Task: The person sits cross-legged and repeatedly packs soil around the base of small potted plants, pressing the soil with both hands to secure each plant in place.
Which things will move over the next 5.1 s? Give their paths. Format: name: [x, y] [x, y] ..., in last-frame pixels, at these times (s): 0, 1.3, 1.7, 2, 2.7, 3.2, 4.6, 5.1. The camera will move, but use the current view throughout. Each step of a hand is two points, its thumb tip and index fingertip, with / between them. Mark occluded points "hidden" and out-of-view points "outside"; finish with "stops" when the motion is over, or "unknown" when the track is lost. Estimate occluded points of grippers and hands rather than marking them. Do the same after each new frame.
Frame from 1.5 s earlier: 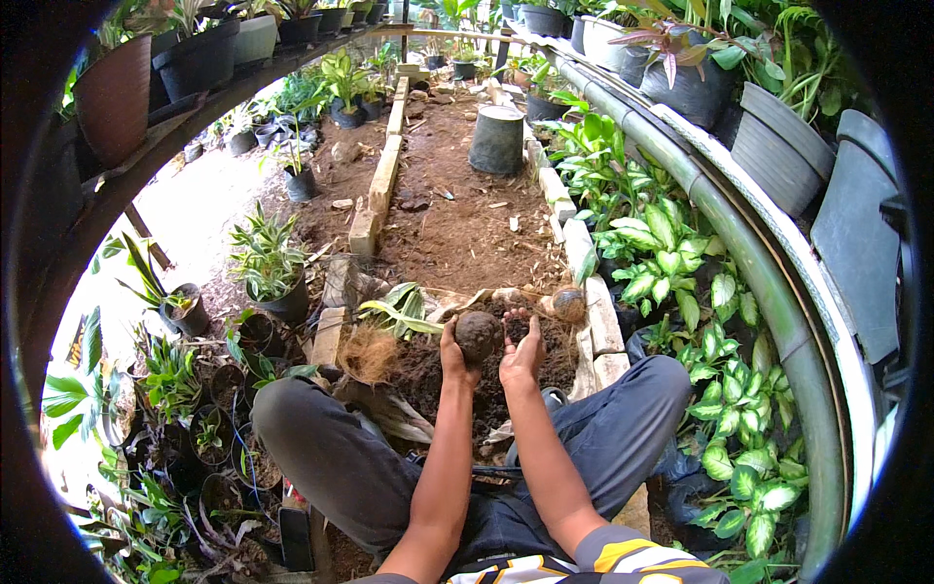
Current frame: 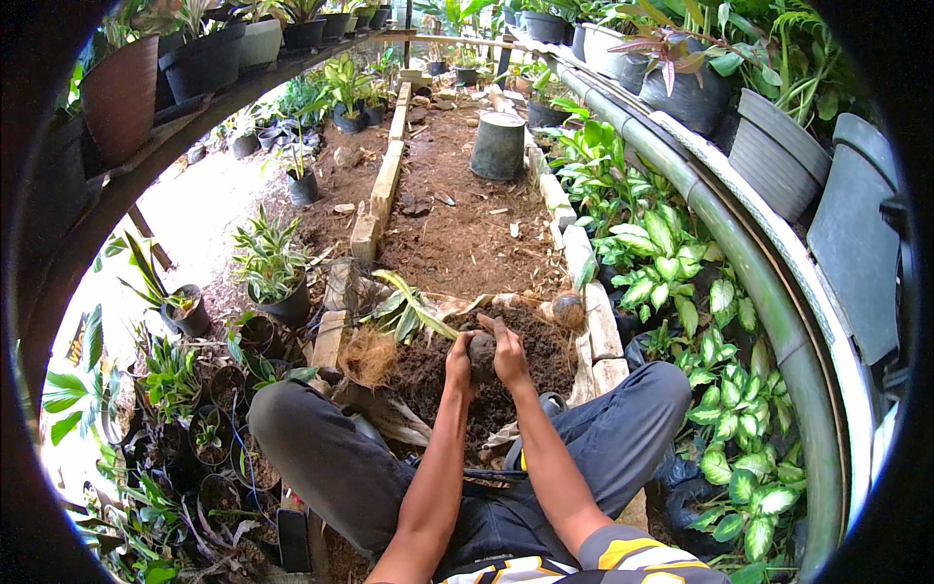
soil ball with snake plant leaf: [480, 349] [519, 354] [517, 359] [510, 366] [506, 365] [518, 361] [504, 349] [510, 347]
left hand: [465, 334]/[481, 331] [540, 357]/[540, 337] [537, 365]/[534, 348] [525, 366]/[528, 352] [523, 372]/[525, 356] [531, 377]/[532, 353] [502, 317]/[510, 326] [494, 292]/[502, 305]
right hand: [500, 318]/[480, 316] [541, 326]/[524, 325] [532, 332]/[520, 335] [524, 337]/[510, 338] [520, 336]/[505, 341] [533, 334]/[515, 340] [545, 310]/[519, 308] [528, 314]/[504, 319]

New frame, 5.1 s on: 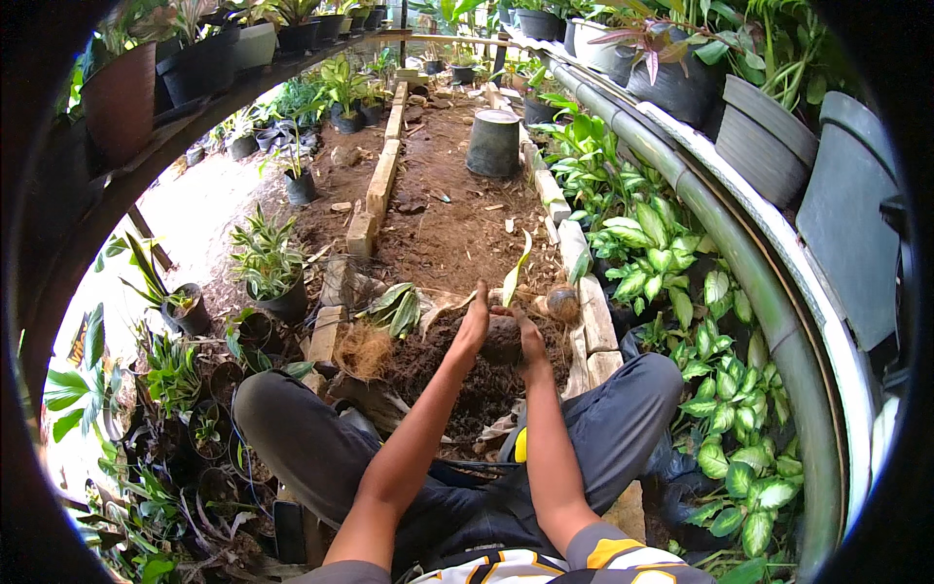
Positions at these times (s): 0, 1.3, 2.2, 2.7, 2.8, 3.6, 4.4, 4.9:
soil ball with snake plant leaf: [501, 339] [499, 350] [501, 358] [499, 356] [503, 354] [488, 360] [496, 338] [491, 333]
left hand: [483, 284]/[493, 297] [505, 333]/[501, 327] [504, 350]/[500, 339] [510, 351]/[500, 329] [514, 346]/[504, 325] [490, 333]/[498, 335] [491, 309]/[485, 310] [509, 330]/[494, 319]
right hand: [518, 306]/[495, 311] [510, 323]/[499, 326] [510, 328]/[503, 337] [509, 333]/[497, 338] [513, 330]/[499, 333] [519, 315]/[501, 319] [520, 317]/[500, 308] [527, 320]/[505, 309]

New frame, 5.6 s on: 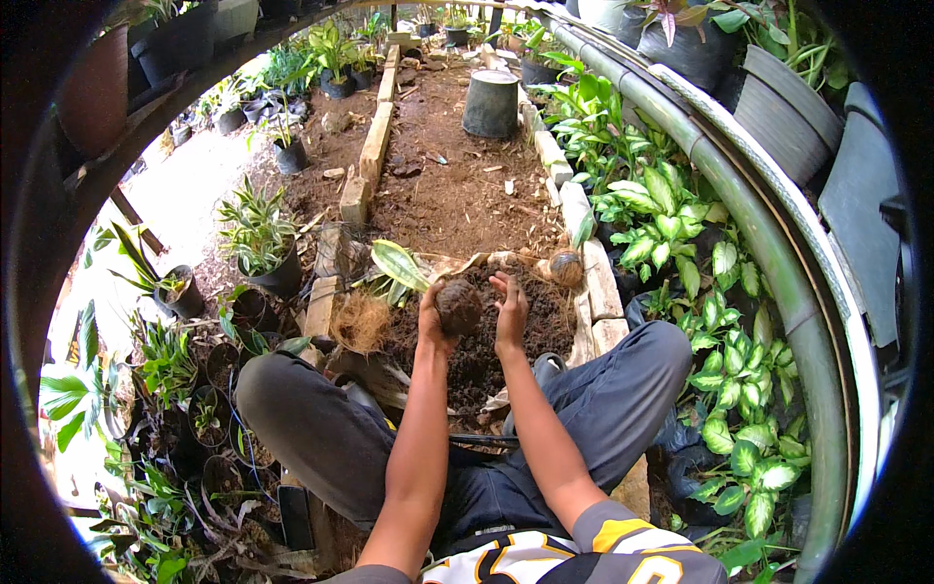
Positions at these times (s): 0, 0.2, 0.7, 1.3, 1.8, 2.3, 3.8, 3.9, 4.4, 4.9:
soil ball with snake plant leaf: [457, 307] [431, 293] [404, 280] [412, 284] [417, 287] [414, 287] [388, 281] [392, 280] [404, 283] [412, 285]
handful of dark soil: hidden hidden hidden hidden hidden hidden [480, 348] [480, 350] [489, 334] [490, 330]
left hand: [441, 281]/[461, 279] [409, 269]/[430, 263] [372, 261]/[392, 249] [383, 263]/[405, 254] [387, 268]/[410, 255] [385, 268]/[406, 259] [359, 267]/[378, 252] [363, 266]/[382, 252] [374, 265]/[395, 253] [385, 268]/[406, 258]
right hand: [510, 281]/[494, 276] [484, 313]/[486, 313] [458, 370]/[472, 349] [459, 383]/[459, 361] [457, 384]/[460, 365] [454, 394]/[457, 365] [487, 332]/[483, 332] [489, 332]/[484, 333] [503, 321]/[488, 320] [506, 316]/[491, 313]

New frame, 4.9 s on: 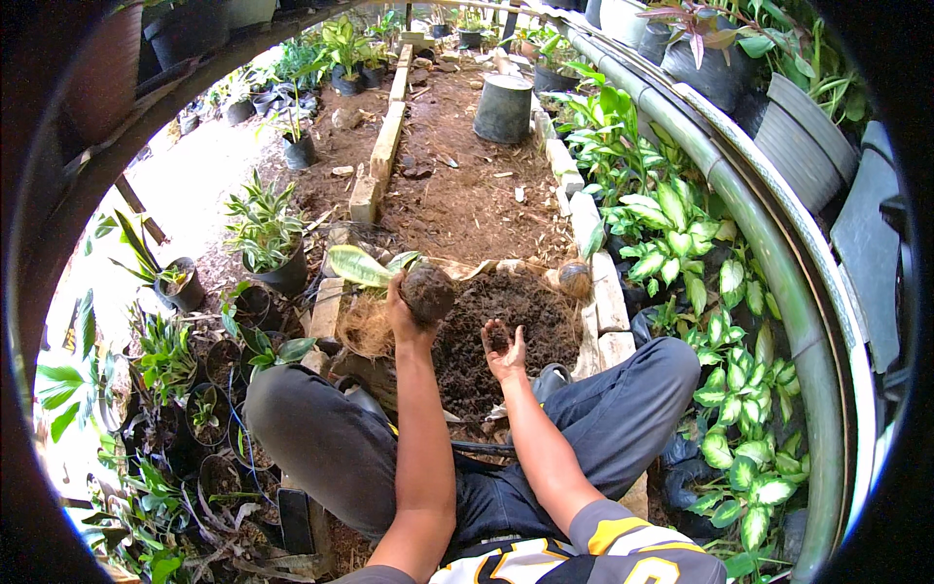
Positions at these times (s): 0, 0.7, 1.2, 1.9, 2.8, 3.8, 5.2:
soil ball with snake plant leaf: [426, 292] [463, 309] [478, 310] [466, 312] [496, 323] [486, 341] [510, 337]
handful of dark soil: [498, 339] [511, 308] hidden hidden hidden hidden hidden
left hand: [399, 273]/[421, 264] [443, 285]/[459, 284] [462, 292]/[464, 295] [447, 300]/[461, 306] [483, 303]/[495, 305] [453, 299]/[450, 309] [524, 333]/[522, 319]
right hand: [515, 325]/[500, 321] [527, 296]/[514, 291] [501, 302]/[498, 292] [460, 311]/[485, 288] [517, 284]/[502, 291] [498, 306]/[475, 316] [520, 307]/[503, 311]

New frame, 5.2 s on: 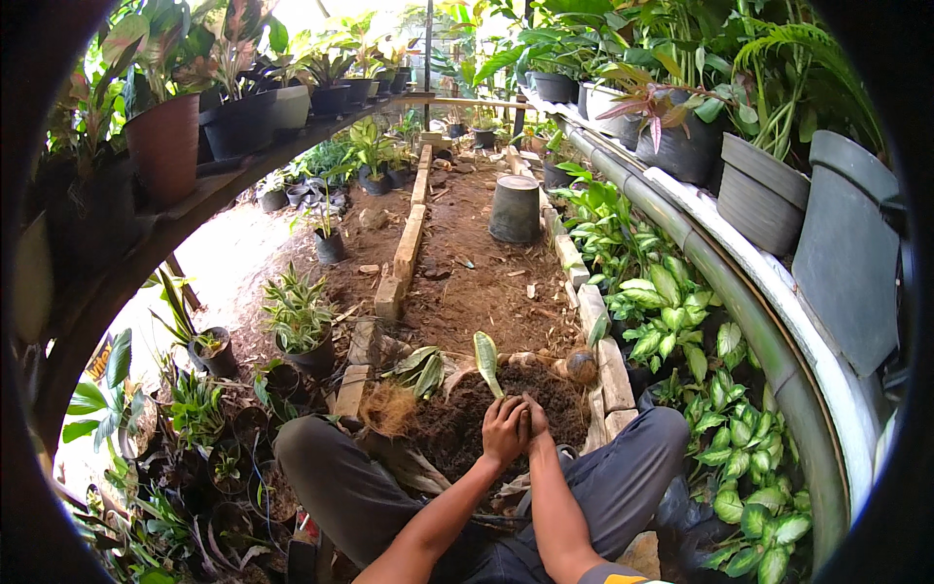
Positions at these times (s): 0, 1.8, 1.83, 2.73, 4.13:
soil ball with snake plant leaf: [515, 419] [514, 406] [514, 406] [498, 408] [512, 423]
left hand: [526, 414]/[524, 402] [518, 387]/[505, 379] [510, 381]/[495, 377] [487, 386]/[496, 393] [506, 406]/[511, 404]

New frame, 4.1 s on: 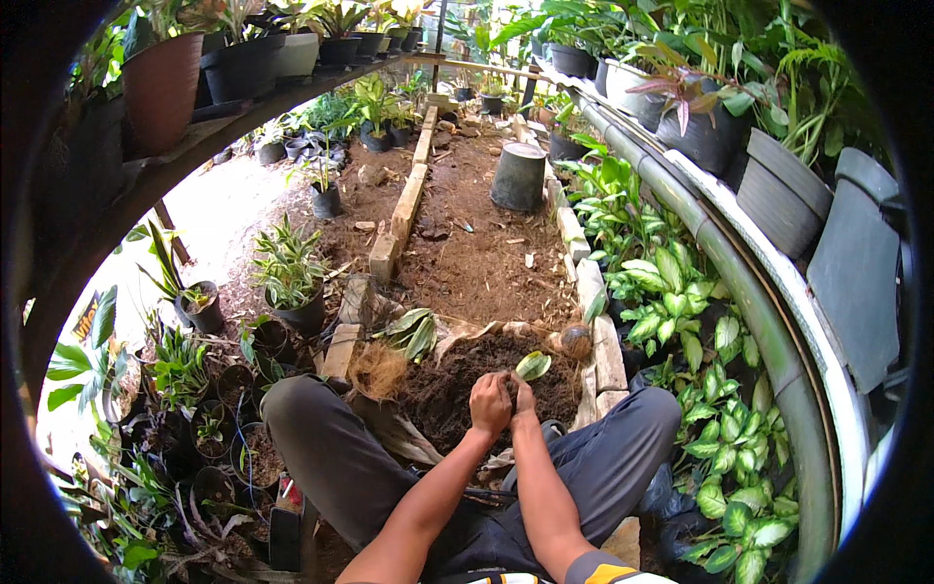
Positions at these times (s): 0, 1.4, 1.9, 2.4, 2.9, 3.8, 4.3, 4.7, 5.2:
soil ball with snake plant leaf: [505, 394] [503, 397] [517, 385] [495, 381] [485, 363] [511, 384] [458, 347] [400, 332] [385, 346]
left hand: [503, 376]/[507, 374] [513, 391]/[514, 379] [531, 363]/[524, 358] [496, 353]/[490, 361] [460, 341]/[489, 338] [509, 361]/[514, 366] [435, 325]/[454, 322] [370, 314]/[388, 305] [353, 337]/[367, 329]
right hand: [513, 371]/[507, 373] [514, 370]/[504, 372] [530, 367]/[516, 364] [504, 354]/[497, 355] [547, 344]/[525, 336] [545, 366]/[525, 362] [541, 358]/[524, 356] [482, 392]/[487, 396] [452, 391]/[448, 367]

